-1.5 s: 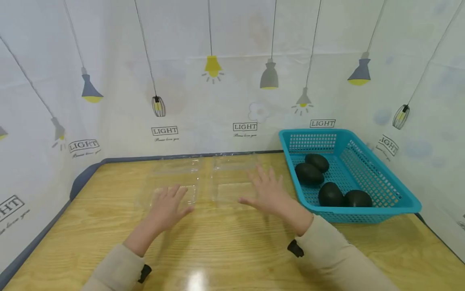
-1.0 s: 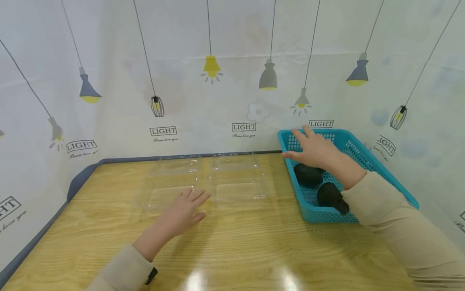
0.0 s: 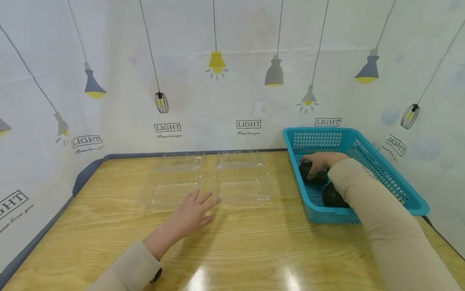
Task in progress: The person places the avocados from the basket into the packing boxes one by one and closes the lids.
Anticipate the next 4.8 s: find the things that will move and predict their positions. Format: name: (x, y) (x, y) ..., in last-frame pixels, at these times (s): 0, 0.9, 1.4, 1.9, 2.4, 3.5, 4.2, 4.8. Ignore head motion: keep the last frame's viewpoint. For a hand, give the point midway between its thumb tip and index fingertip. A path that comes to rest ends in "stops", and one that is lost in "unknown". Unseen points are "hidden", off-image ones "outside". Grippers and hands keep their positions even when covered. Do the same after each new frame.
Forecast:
dark avocado: (313, 173) (314, 173) (317, 158) (294, 144) (254, 154) (231, 186) stops
right hand: (301, 169) (300, 169) (302, 151) (283, 138) (247, 148) (225, 182) (223, 180) (242, 149)

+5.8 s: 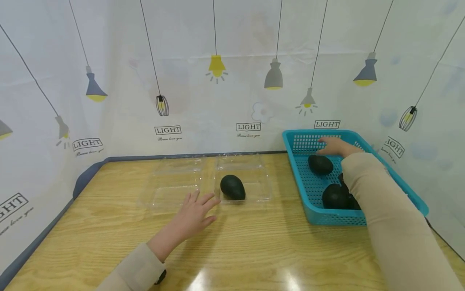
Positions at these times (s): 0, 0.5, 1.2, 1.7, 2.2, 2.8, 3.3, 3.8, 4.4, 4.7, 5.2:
dark avocado: (320, 165) (319, 165) (319, 171) (318, 172) (320, 171) (324, 157) (314, 144) (288, 138) (264, 157) (258, 165) (252, 176)
right hand: (313, 147) (310, 161) (307, 167) (307, 168) (310, 166) (313, 153) (302, 141) (281, 136) (257, 154) (252, 163) (246, 175)

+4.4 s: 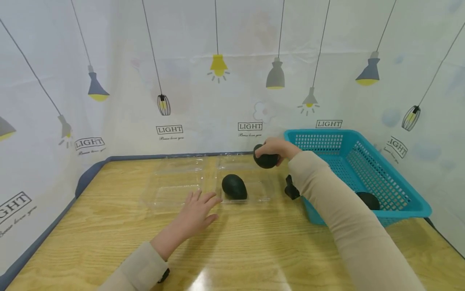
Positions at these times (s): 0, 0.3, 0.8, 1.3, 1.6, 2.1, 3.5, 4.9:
dark avocado: (266, 156) (260, 165) (253, 176) (253, 183) stops
right hand: (259, 154) (253, 162) (247, 174) (247, 177) (247, 177) (247, 177) (254, 154) (268, 145)

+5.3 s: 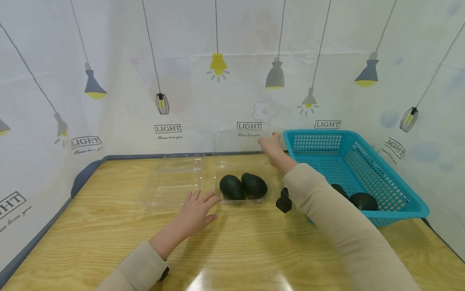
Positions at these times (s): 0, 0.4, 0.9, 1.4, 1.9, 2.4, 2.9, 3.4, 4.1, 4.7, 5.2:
clear plastic clamshell box: (242, 171) (242, 174) (243, 180) (243, 184) stops
left hand: (221, 205) (221, 204) (221, 204) (210, 193) (215, 194) (217, 194) (216, 190) (216, 192) (216, 192) (215, 191) (215, 185)
right hand: (267, 136) (266, 142) (265, 160) (267, 179) (269, 188) (269, 188) (270, 188) (269, 188) (270, 188) (270, 188) (256, 186)

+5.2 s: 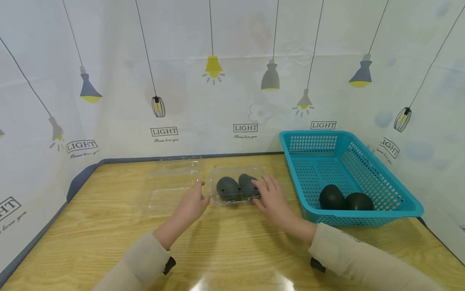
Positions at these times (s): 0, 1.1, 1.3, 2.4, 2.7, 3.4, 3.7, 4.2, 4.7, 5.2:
dark avocado: (227, 188) (226, 175) (225, 172) (223, 159) stops
dark avocado: (248, 186) (245, 171) (243, 169) (240, 157) stops
clear plastic clamshell box: (238, 186) (236, 172) (234, 170) (232, 157) stops
clear plastic clamshell box: (171, 186) (171, 186) (171, 186) (171, 186) (171, 186) (171, 187) (171, 188) (173, 197) (181, 210) (204, 215)
left hand: (211, 187) (201, 200) (201, 201) (198, 202) (198, 201) (195, 205) (190, 208) (194, 223) (201, 244) (224, 252)
right hand: (253, 188) (235, 178) (234, 175) (233, 162) (233, 161) (236, 147) (255, 134) (300, 140) (326, 156) (322, 171)

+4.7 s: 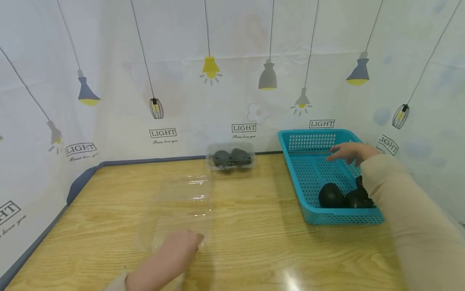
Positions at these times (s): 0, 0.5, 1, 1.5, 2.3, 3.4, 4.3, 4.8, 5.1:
dark avocado: (331, 196) (331, 196) (331, 196) (330, 197) (328, 197) (327, 196) (325, 189) (322, 169) (312, 158)
clear plastic clamshell box: (180, 211) (203, 215) (224, 213) (232, 211) (235, 210) stops
left hand: (200, 244) (224, 252) (241, 248) (254, 246) (256, 243) (235, 215) (212, 226) (212, 226) unknown
right hand: (324, 155) (321, 169) (318, 179) (320, 183) (318, 189) (317, 189) (316, 183) (309, 161) (300, 151)

